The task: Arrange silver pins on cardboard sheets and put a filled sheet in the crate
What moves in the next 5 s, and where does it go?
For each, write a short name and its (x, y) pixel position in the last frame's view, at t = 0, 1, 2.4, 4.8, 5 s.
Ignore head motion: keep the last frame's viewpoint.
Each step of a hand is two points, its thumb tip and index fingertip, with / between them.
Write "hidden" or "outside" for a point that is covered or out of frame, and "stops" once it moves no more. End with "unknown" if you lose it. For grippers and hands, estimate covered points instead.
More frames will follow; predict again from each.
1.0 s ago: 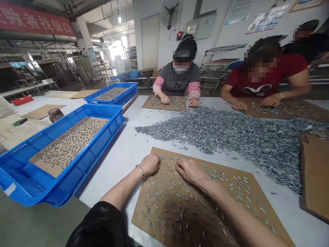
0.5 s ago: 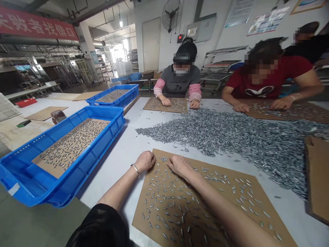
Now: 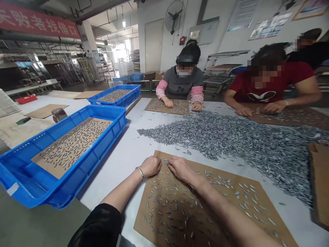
small silver pins: (165, 163) (165, 162) (165, 162) (180, 169) (180, 169)
left hand: (160, 164)/(160, 168) (159, 160)/(158, 161) (164, 157)/(162, 159) (168, 162)/(165, 156) (162, 159)/(163, 160)
right hand: (170, 164)/(171, 170) (171, 161)/(173, 165) (170, 161)/(170, 164) (198, 187)/(200, 196) (204, 197)/(207, 206)

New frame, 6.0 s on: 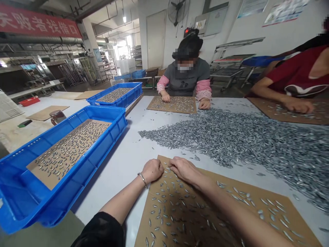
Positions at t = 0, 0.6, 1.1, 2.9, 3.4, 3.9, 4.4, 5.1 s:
small silver pins: (167, 167) (167, 167) (167, 165) (178, 177) (178, 177) (214, 188) (201, 181) (188, 174)
left hand: (161, 167)/(162, 170) (160, 166)/(161, 169) (160, 166)/(162, 170) (171, 168)/(173, 171) (175, 165)/(176, 169) (177, 164)/(172, 164) (180, 164)/(175, 162) (178, 171)/(181, 173)
right hand: (173, 167)/(171, 169) (171, 166)/(172, 169) (171, 161)/(171, 163) (181, 166)/(184, 173) (231, 189)/(235, 198) (230, 197)/(232, 207) (214, 190)/(215, 197) (199, 175)/(202, 181)

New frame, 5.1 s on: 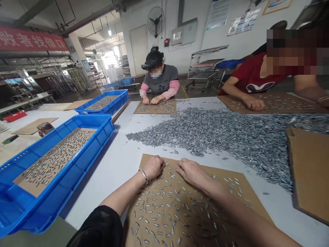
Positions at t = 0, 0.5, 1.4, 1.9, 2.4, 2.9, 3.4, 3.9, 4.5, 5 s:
small silver pins: (170, 169) (169, 167) (169, 166) (168, 165) (159, 168) (171, 171) (174, 173) (172, 173) (173, 173) (169, 172)
left hand: (161, 167)/(163, 169) (164, 168)/(165, 170) (167, 162)/(164, 163) (166, 159)/(161, 160) (150, 156)/(152, 159) (161, 167)/(163, 171) (169, 171)/(168, 174) (168, 170)/(167, 172) (167, 172)/(166, 173) (165, 171)/(163, 172)
right hand: (178, 168)/(180, 173) (171, 164)/(173, 169) (175, 165)/(175, 169) (172, 162)/(172, 165) (166, 166)/(167, 169) (177, 173)/(180, 178) (179, 173)/(179, 178) (174, 172)/(176, 177) (180, 170)/(179, 176) unknown

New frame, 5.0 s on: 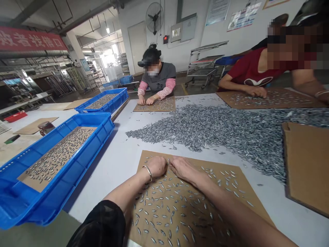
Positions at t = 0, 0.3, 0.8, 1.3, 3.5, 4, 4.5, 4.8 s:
small silver pins: (168, 167) (170, 166) (165, 169) (156, 169) (169, 177) stops
left hand: (164, 166)/(163, 168) (160, 161)/(160, 165) (159, 169)/(160, 173) (139, 162)/(141, 165) (133, 200)/(135, 204) (135, 209)/(139, 209) (135, 209)/(137, 214) (135, 206)/(136, 209)

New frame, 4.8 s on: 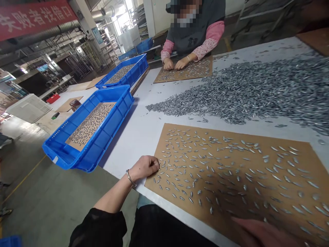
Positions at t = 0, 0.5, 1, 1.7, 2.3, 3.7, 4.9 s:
small silver pins: (193, 148) (193, 148) (193, 148) (256, 149) (245, 147) hidden (205, 139)
left hand: (155, 168)/(156, 170) (151, 180)/(151, 182) (153, 174)/(152, 179) (164, 130)/(159, 133) (163, 129)/(158, 133) stops

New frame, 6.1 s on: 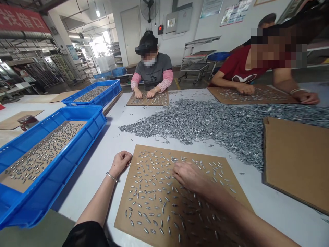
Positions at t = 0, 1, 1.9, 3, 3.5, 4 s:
small silver pins: (171, 168) (168, 168) (164, 171) (184, 162) (187, 161) (189, 161)
left hand: (133, 155)/(131, 158) (133, 155)/(131, 158) (133, 155)/(130, 158) (144, 154)/(143, 156) (179, 164)/(180, 167) (171, 153)/(171, 158)
right hand: (175, 172)/(178, 178) (172, 174)/(174, 179) (167, 182)/(167, 184) (191, 167)/(193, 173) (196, 164)/(196, 168) (206, 171)/(208, 178)

